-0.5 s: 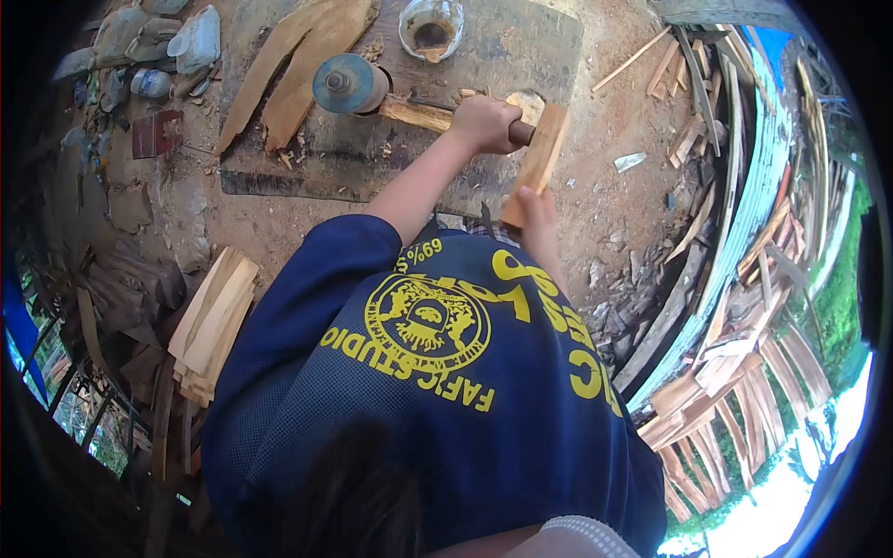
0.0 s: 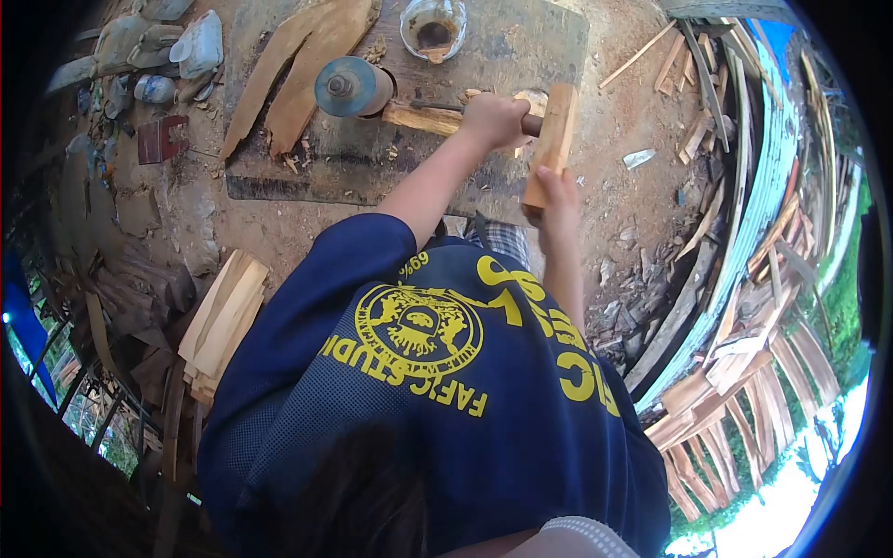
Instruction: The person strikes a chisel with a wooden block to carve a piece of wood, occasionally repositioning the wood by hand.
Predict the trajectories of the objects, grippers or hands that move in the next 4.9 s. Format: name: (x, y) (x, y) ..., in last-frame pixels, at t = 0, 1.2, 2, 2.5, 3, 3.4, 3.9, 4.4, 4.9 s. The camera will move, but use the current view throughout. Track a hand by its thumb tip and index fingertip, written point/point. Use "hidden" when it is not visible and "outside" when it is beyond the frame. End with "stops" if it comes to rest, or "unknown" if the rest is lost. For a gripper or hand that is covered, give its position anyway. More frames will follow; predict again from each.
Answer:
wooden-handled chisel: (500, 119) (467, 156) (430, 142) (409, 134) (508, 156) (525, 162) (529, 167) (536, 147) (542, 120)
rectangular wooden mallet block: (550, 145) (573, 178) (598, 213) (595, 202) (590, 200) (604, 208) (652, 215) (598, 198) (695, 234)
long rough-carved wood piece: (440, 121) (443, 142) (456, 119) (451, 115) stops
left hand: (527, 132)/(517, 117) (464, 172)/(460, 141) (453, 135)/(467, 110) (453, 136)/(471, 114) (520, 163)/(529, 152) (557, 177)/(558, 167) (557, 192)/(559, 173) (575, 169)/(565, 153) (584, 131)/(574, 115)
right hand: (562, 168)/(558, 173) (571, 199)/(568, 200) (592, 231)/(589, 235) (589, 222)/(586, 224) (585, 218)/(584, 224) (598, 228)/(596, 231) (637, 239)/(635, 231) (593, 227)/(592, 223) (675, 249)/(671, 230)

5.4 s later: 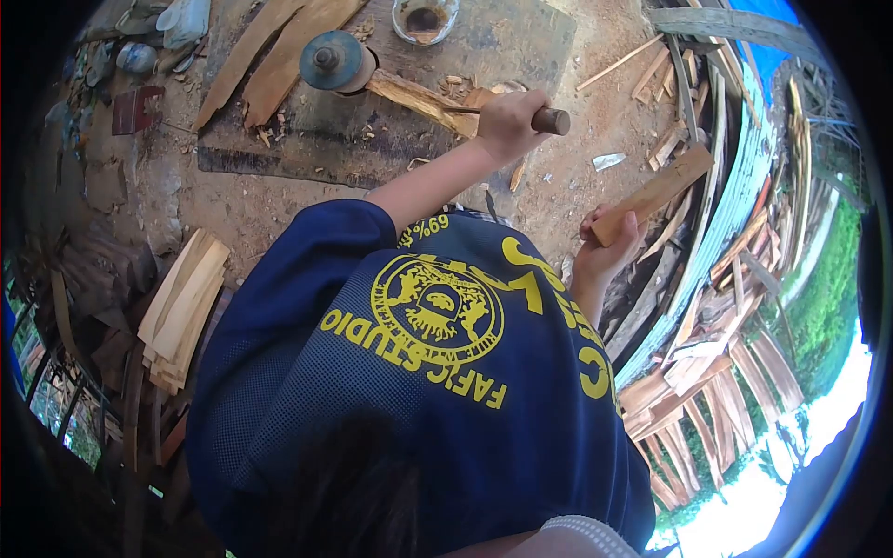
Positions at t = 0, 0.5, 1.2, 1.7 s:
wooden-handled chisel: (511, 117) (500, 104) (498, 94) (503, 99)
rectangular wooden mallet block: (652, 194) (642, 172) (573, 108) (573, 113)
left hand: (554, 127)/(544, 111) (548, 109)/(534, 92) (546, 90)/(528, 78) (551, 103)/(537, 86)
right hand: (634, 214)/(635, 198) (620, 199)/(625, 181) (577, 138)/(587, 133) (572, 144)/(575, 145)

